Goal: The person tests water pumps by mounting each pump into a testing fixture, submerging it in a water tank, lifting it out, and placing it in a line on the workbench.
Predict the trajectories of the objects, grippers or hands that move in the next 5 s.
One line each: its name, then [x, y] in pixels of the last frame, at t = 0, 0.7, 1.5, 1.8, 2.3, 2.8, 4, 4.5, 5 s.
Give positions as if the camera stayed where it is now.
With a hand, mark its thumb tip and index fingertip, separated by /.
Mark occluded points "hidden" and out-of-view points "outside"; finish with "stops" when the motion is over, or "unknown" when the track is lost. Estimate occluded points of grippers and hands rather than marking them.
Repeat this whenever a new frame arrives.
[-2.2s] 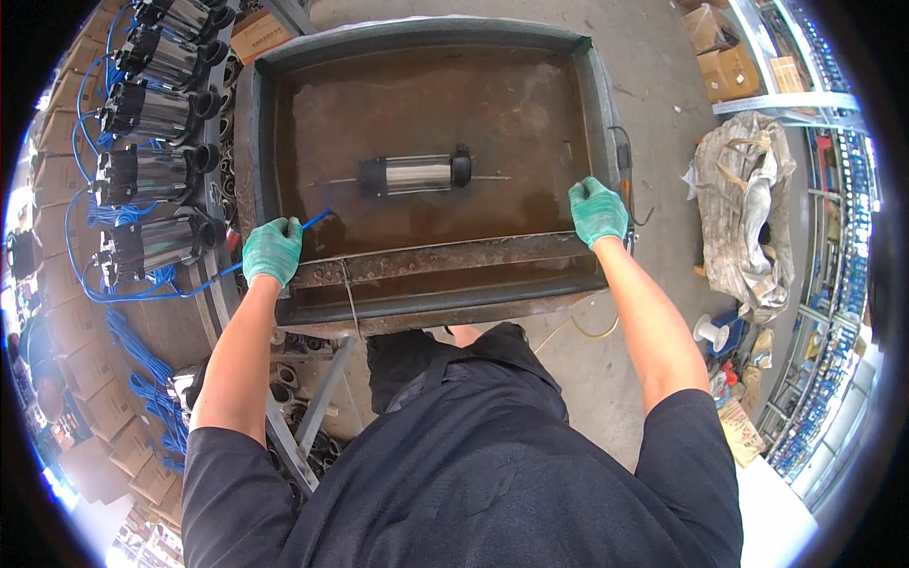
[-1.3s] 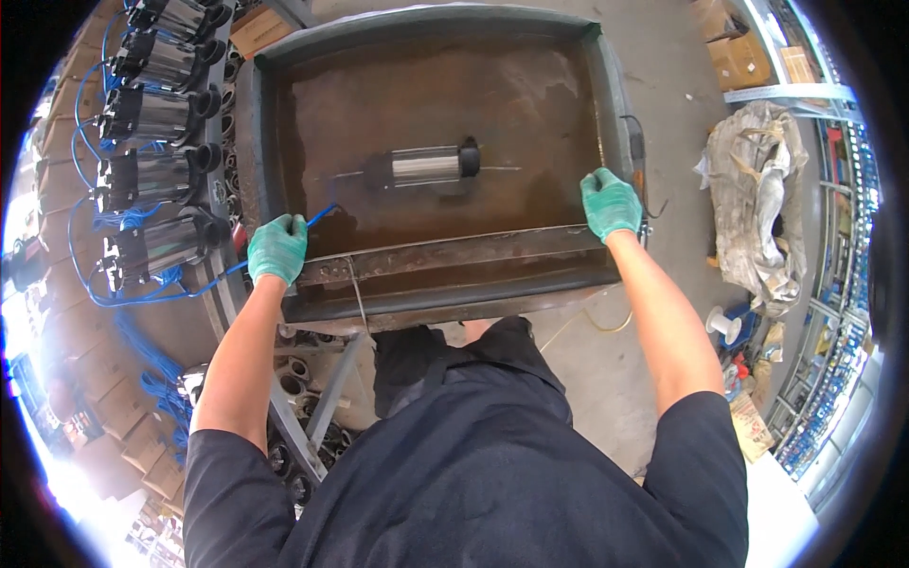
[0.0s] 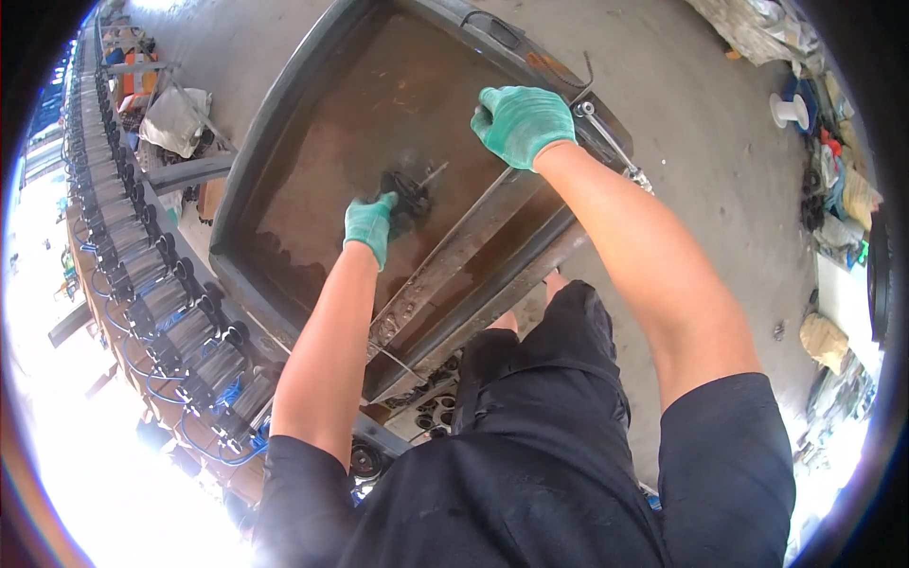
steel and black water pump: [401, 203] [392, 228] [361, 245] [298, 343] [363, 397] [403, 370] [410, 350] [416, 340] [413, 341]
metal plug rod: hidden hidden hidden hidden hidden [353, 421] [379, 364] stops
metal air-inlet rod: [433, 175] [432, 220] [389, 234] [337, 350] [393, 388] [482, 320] [499, 286] [510, 273] [504, 277]
left hand: [395, 192]/[389, 194] [383, 236]/[376, 231] [325, 269]/[321, 289] [273, 381]/[270, 399] [341, 414]/[344, 437] [455, 340]/[450, 359] [357, 357]/[378, 363] [376, 377]/[366, 367] [384, 372]/[363, 358]
right hand: [486, 111]/[497, 110] [483, 111]/[494, 110] [487, 107]/[496, 104] [483, 106]/[495, 103] [481, 102]/[492, 97] [483, 103]/[496, 96] [418, 305]/[420, 295] [420, 296]/[425, 280] [414, 297]/[419, 283]

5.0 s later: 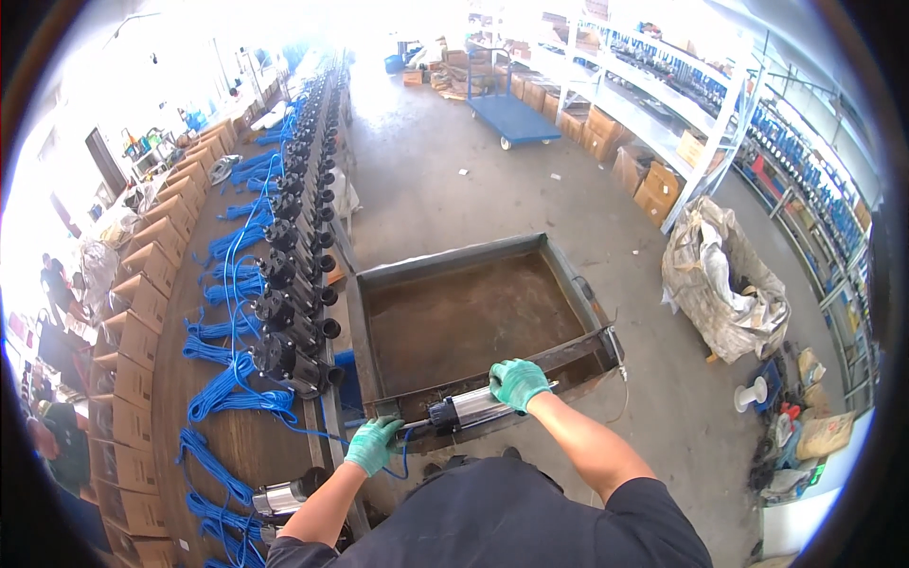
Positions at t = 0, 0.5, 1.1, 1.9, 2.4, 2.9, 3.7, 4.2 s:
metal plug rod: [413, 425] [410, 425] [411, 425] [412, 424] [411, 431] [373, 420] [378, 411] [378, 411]
metal air-inlet rod: [552, 383] [553, 384] [552, 383] [553, 384] hidden hidden [538, 392] [531, 392]
left hand: [404, 440]/[401, 418] [398, 437]/[398, 421] [399, 429]/[397, 420] [397, 423]/[402, 424] [393, 424]/[396, 425] [369, 412]/[381, 425] [450, 434]/[430, 412] [451, 432]/[426, 412]
right hand: [495, 379]/[498, 377] [495, 379]/[497, 377] [493, 381]/[496, 379] [495, 379]/[497, 377] [496, 383]/[500, 382] [500, 378]/[503, 375] [541, 383]/[544, 386] [540, 401]/[539, 394]

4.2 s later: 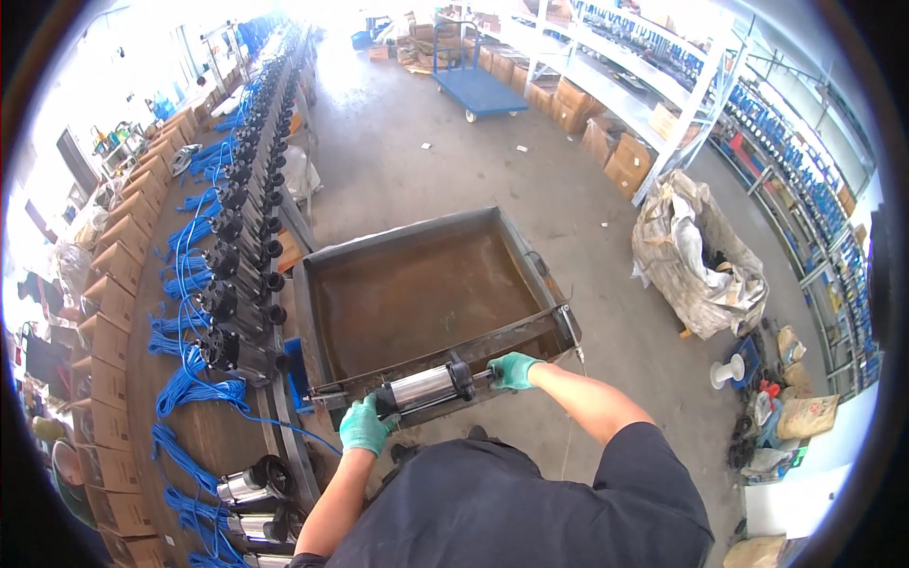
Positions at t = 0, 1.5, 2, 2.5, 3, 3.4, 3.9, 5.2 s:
steel and black water pump: [423, 389] [422, 389] [420, 391] [416, 388] [421, 390] [424, 389] [482, 360] [448, 375]
metal air-inlet rod: [484, 375] [480, 373] [480, 376] [529, 339] [532, 341] hidden hidden hidden
left hand: [400, 417]/[375, 397] [398, 418]/[373, 398] [396, 422]/[372, 400] [390, 419]/[365, 395] [394, 419]/[372, 395] [347, 434]/[334, 431] [388, 406]/[384, 398] [349, 386]/[348, 389]
right hand: [494, 384]/[494, 376] [485, 368]/[480, 363] [488, 374]/[474, 359] [536, 352]/[541, 349] [525, 342]/[535, 331] [461, 369]/[462, 355] [518, 352]/[520, 342] [496, 362]/[489, 346]

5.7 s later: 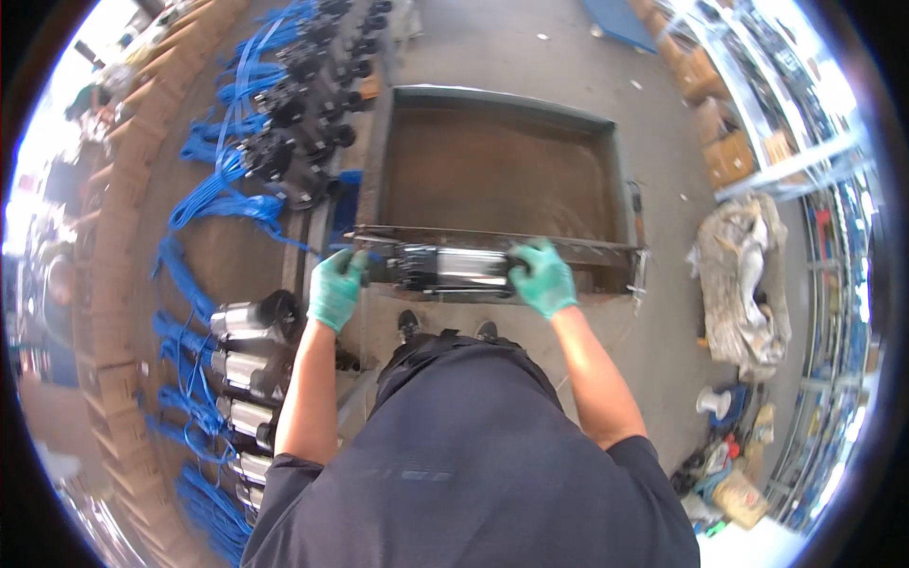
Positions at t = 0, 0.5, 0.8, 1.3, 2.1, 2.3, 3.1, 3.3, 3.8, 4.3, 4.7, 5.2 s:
steel and black water pump: [462, 268] [539, 264] [540, 263] [456, 270] [237, 264] [242, 265] [258, 260] stops
steel and black water pump: [287, 169] [287, 169] [287, 169] [287, 169] [287, 169] [287, 169] [287, 169] [287, 169] [287, 169] [281, 164] [307, 171] [471, 277]
coiled blue power cable: [223, 202] [223, 202] [223, 202] [223, 202] [223, 202] [223, 202] [212, 200] [202, 208] [196, 209] stops
left hand: [365, 253]/[367, 261] [481, 243]/[476, 231] [459, 249]/[453, 239] [321, 243]/[304, 240] [182, 257]/[177, 253] [199, 250]/[193, 245] [239, 229]/[241, 205] [220, 244]/[220, 219] [208, 249]/[220, 229] [255, 162]/[251, 160] [280, 141]/[302, 153] [484, 234]/[481, 243]
right hand: [520, 266]/[517, 253] [559, 272]/[563, 249] [564, 273]/[565, 255] [527, 276]/[523, 244] [273, 249]/[291, 240] [298, 256]/[311, 237] [554, 386]/[557, 384] [551, 394]/[552, 393] [539, 371]/[539, 368] [538, 405]/[539, 402] [534, 389]/[534, 385] [549, 299]/[543, 291]

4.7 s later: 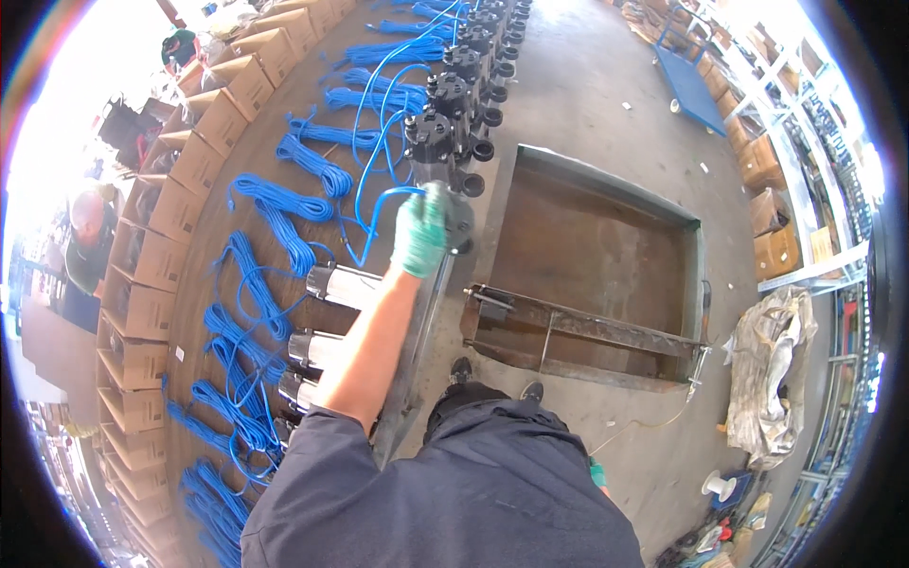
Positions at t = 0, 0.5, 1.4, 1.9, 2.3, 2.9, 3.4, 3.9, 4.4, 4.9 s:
steel and black water pump: [452, 220] [574, 354] [575, 342] [575, 345] [574, 343] [572, 343] [557, 336] stops
long loose blue cable: [358, 135] [358, 135] [358, 135] [369, 165] [356, 158] [387, 172] [403, 121] stops
left hand: [432, 181]/[447, 199] [653, 345]/[639, 347] [508, 308]/[505, 322] [394, 231]/[366, 228] [366, 241]/[366, 230] [418, 283]/[407, 263] [534, 352]/[506, 322] [533, 348]/[512, 325] stops
right hand: [582, 454]/[581, 450] [624, 379]/[618, 370] [628, 347]/[629, 333] [629, 337]/[632, 330] [627, 334]/[630, 328] [621, 336]/[627, 326] [670, 386]/[678, 383] [682, 364]/[679, 368] [630, 363]/[629, 357] [625, 353]/[618, 351]

